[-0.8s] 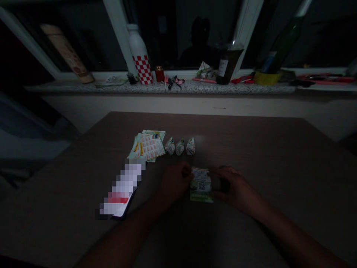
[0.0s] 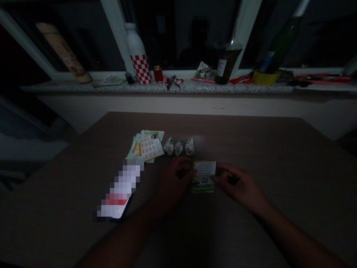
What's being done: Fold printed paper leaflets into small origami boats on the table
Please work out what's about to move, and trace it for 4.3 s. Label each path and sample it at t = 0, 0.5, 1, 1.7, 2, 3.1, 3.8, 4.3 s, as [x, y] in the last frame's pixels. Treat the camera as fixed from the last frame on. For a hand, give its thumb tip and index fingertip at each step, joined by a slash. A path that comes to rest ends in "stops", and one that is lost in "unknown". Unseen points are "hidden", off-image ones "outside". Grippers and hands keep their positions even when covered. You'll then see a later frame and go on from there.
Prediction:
green printed paper leaflet: [204, 177] [212, 182] [209, 182] [205, 183] [206, 183] [209, 180] [204, 180] [206, 181]
left hand: [194, 172]/[191, 163] [210, 201]/[210, 192] [199, 181]/[197, 181] [200, 177]/[194, 183] [188, 168]/[186, 167] [198, 180]/[198, 183] [199, 181]/[197, 164] [207, 201]/[201, 172]
right hand: [214, 178]/[211, 168] [216, 177]/[215, 173] [215, 182]/[212, 178] [212, 187]/[207, 187] [218, 185]/[212, 185] [225, 172]/[223, 168] [217, 177]/[217, 184] [218, 173]/[217, 181]

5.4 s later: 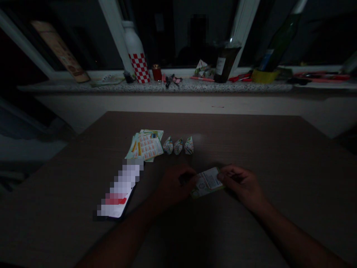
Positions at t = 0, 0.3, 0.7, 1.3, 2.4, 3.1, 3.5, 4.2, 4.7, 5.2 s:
green printed paper leaflet: [208, 182] [209, 178] [205, 181] [211, 177] [224, 210] [218, 205] [215, 204] [209, 191] [209, 194] [207, 188]
left hand: [197, 178]/[197, 180] [196, 179]/[197, 178] [202, 189]/[202, 187] [207, 193]/[209, 189] [214, 197]/[211, 196] [210, 191]/[204, 202] [212, 195]/[209, 197] [206, 185]/[205, 186] [205, 183]/[205, 186] [198, 172]/[197, 177]
right hand: [218, 175]/[220, 177] [221, 171]/[223, 174] [215, 184]/[214, 173] [214, 189]/[211, 183] [231, 193]/[228, 206] [218, 182]/[221, 197] [213, 187]/[220, 196] [213, 184]/[212, 184] [214, 185]/[211, 181] [216, 205]/[213, 167]

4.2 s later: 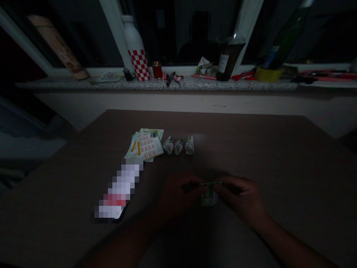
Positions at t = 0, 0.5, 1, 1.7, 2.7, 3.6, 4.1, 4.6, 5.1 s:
green printed paper leaflet: [210, 194] [210, 196] [208, 190] [208, 186] [206, 185] [203, 188] [205, 186] [205, 192] [208, 187]
left hand: [207, 187]/[206, 188] [205, 186]/[206, 188] [198, 174]/[198, 179] [195, 174]/[194, 177] [182, 167]/[183, 168] [191, 176]/[191, 179] [191, 177]/[191, 174] [199, 194]/[199, 191] [183, 178]/[182, 178]
right hand: [214, 186]/[213, 187] [215, 188]/[212, 183] [217, 209]/[214, 168] [217, 183]/[214, 179] [220, 188]/[215, 183] [216, 191]/[207, 188] [220, 186]/[214, 185] [212, 197]/[205, 196] [223, 184]/[219, 184]

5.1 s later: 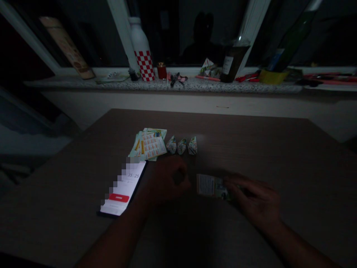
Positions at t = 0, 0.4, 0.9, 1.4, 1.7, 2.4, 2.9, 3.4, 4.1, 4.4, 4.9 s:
green printed paper leaflet: [212, 187] [211, 186] [212, 191] [214, 184] [216, 187] [209, 202] [211, 201] [211, 189] [209, 189] [211, 185] [210, 188]
left hand: [186, 177]/[185, 177] [206, 187]/[205, 187] [204, 189]/[203, 191] [199, 181]/[197, 180] [199, 175]/[196, 177] [211, 188]/[210, 194] [215, 195]/[217, 195] [208, 182]/[210, 183] [208, 181]/[211, 183] [207, 184]/[213, 184] [205, 184]/[211, 182]
right hand: [227, 184]/[223, 183] [219, 188]/[216, 181] [226, 185]/[224, 187] [227, 181]/[227, 183] [236, 183]/[226, 183] [217, 198]/[221, 209] [217, 200]/[223, 211] [218, 185]/[216, 180] [218, 187]/[217, 182] [220, 188]/[217, 185] [223, 187]/[220, 186]

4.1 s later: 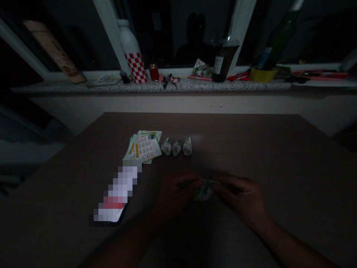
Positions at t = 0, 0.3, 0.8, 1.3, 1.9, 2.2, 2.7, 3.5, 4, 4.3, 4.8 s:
green printed paper leaflet: [204, 190] [205, 186] [203, 189] [203, 188] [201, 184] [200, 183] [201, 181] [201, 180] [200, 179] [200, 178] [206, 180]
left hand: [202, 182]/[205, 184] [201, 184]/[207, 184] [199, 185]/[205, 183] [199, 185]/[204, 183] [197, 180]/[201, 180] [196, 177]/[200, 178] [196, 175]/[196, 176] [193, 174]/[195, 174] [190, 173]/[192, 172] [189, 171]/[191, 171] [199, 184]/[201, 173]
right hand: [212, 187]/[211, 182] [213, 188]/[210, 185] [216, 187]/[214, 186] [216, 188]/[213, 185] [214, 186]/[209, 184] [211, 185]/[208, 184] [209, 184]/[207, 185] [207, 186]/[206, 189] [206, 187]/[204, 188] [206, 188]/[204, 188] [215, 187]/[213, 187]

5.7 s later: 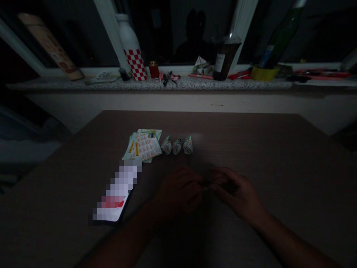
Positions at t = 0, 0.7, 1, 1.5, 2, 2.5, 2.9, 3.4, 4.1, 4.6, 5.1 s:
green printed paper leaflet: [206, 185] [207, 178] [205, 182] [205, 181] [205, 181] [205, 181] [206, 181] [205, 180] [202, 182] stops
left hand: [202, 192]/[204, 194] [200, 203]/[210, 203] [195, 200]/[201, 201] [195, 186]/[193, 186] [195, 184]/[197, 181] [197, 183]/[198, 181] [197, 181]/[198, 182] [202, 188]/[195, 182] [185, 182]/[183, 181] [200, 186]/[201, 186] [207, 193]/[205, 193]
right hand: [211, 187]/[210, 174] [211, 187]/[205, 182] [210, 190]/[206, 183] [210, 191]/[206, 182] [206, 189]/[205, 183] [208, 191]/[207, 185] [209, 190]/[202, 180] [208, 191]/[200, 180] [211, 196]/[200, 181] [210, 188]/[204, 186] unknown

